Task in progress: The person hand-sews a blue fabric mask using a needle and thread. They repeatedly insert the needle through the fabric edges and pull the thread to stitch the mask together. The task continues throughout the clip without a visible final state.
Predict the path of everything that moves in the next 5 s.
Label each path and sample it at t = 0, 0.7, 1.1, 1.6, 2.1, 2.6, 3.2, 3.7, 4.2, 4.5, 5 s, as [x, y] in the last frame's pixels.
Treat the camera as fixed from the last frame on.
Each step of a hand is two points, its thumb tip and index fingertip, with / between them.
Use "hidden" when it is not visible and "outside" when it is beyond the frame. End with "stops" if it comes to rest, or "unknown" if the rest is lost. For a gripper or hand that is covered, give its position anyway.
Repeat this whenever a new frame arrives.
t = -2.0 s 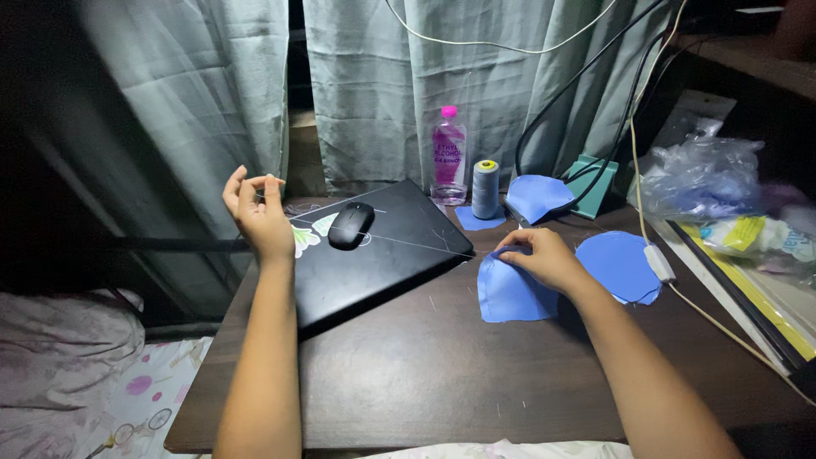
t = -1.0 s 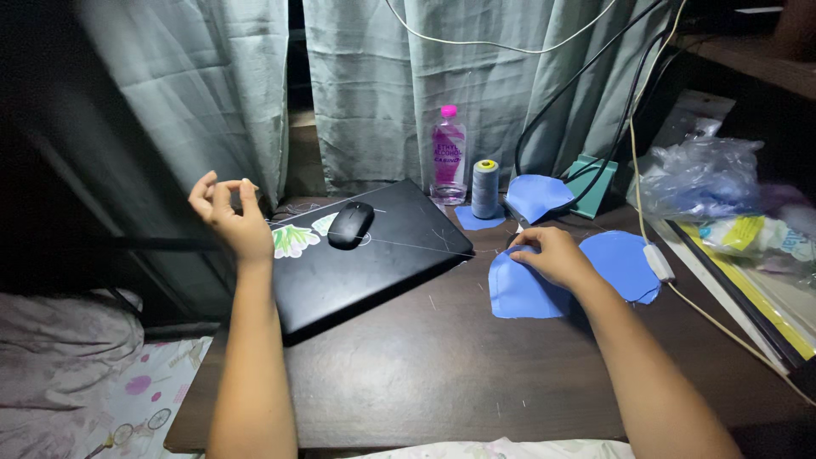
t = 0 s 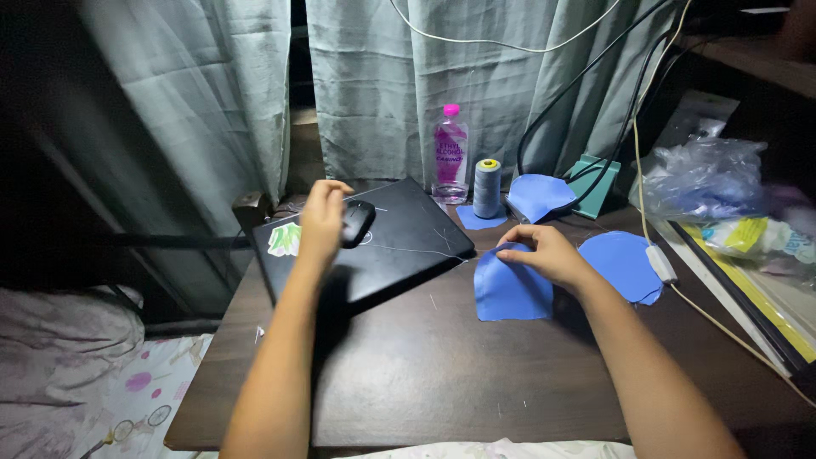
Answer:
blue fabric mask piece: [511, 286] [486, 285] [484, 288] [483, 285] stops
sewing needle with thread: [345, 194] [469, 252] stops
left hand: [339, 191]/[347, 192] [466, 254]/[456, 268] stops
right hand: [501, 258]/[500, 252] [483, 258]/[482, 252] [481, 259]/[480, 239] [484, 256]/[481, 235] stops

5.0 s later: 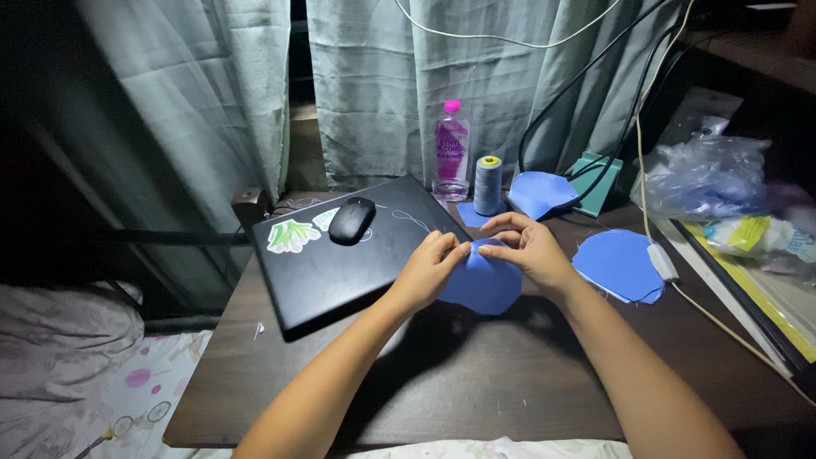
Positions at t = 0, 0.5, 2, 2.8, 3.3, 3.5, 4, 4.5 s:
blue fabric mask piece: [483, 278] [483, 278] [483, 277] [478, 273] [482, 276] [480, 281] [489, 277] [500, 280]
sewing needle with thread: [471, 244] [470, 244] [470, 242] [467, 240] [472, 243] [464, 237] [339, 181] [235, 164]
left hand: [469, 248]/[455, 262] [469, 247]/[455, 260] [468, 248]/[456, 260] [466, 239]/[469, 256] [471, 252]/[466, 243] [462, 240]/[456, 237] [340, 180]/[343, 180] [234, 168]/[249, 159]
right hand: [485, 250]/[483, 229] [485, 251]/[485, 228] [486, 251]/[484, 228] [484, 246]/[479, 233] [485, 248]/[475, 247] [477, 253]/[476, 248] [485, 253]/[485, 247] [492, 253]/[496, 251]

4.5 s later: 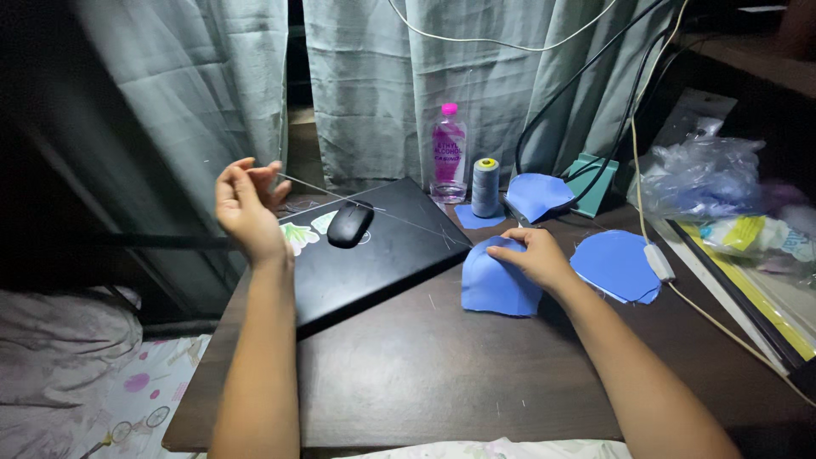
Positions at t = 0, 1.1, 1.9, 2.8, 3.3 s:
blue fabric mask piece: [498, 280] [520, 282] [516, 278] [494, 285] [492, 283]
sewing needle with thread: [233, 167] [143, 175] [153, 171] [463, 249] [463, 248]
left hand: [233, 171]/[247, 163] [154, 185]/[165, 177] [166, 177]/[173, 170] [462, 258]/[459, 252] [461, 260]/[460, 253]
right hand: [490, 253]/[494, 251] [510, 257]/[517, 245] [515, 254]/[510, 248] [486, 258]/[485, 254] [484, 258]/[484, 253]

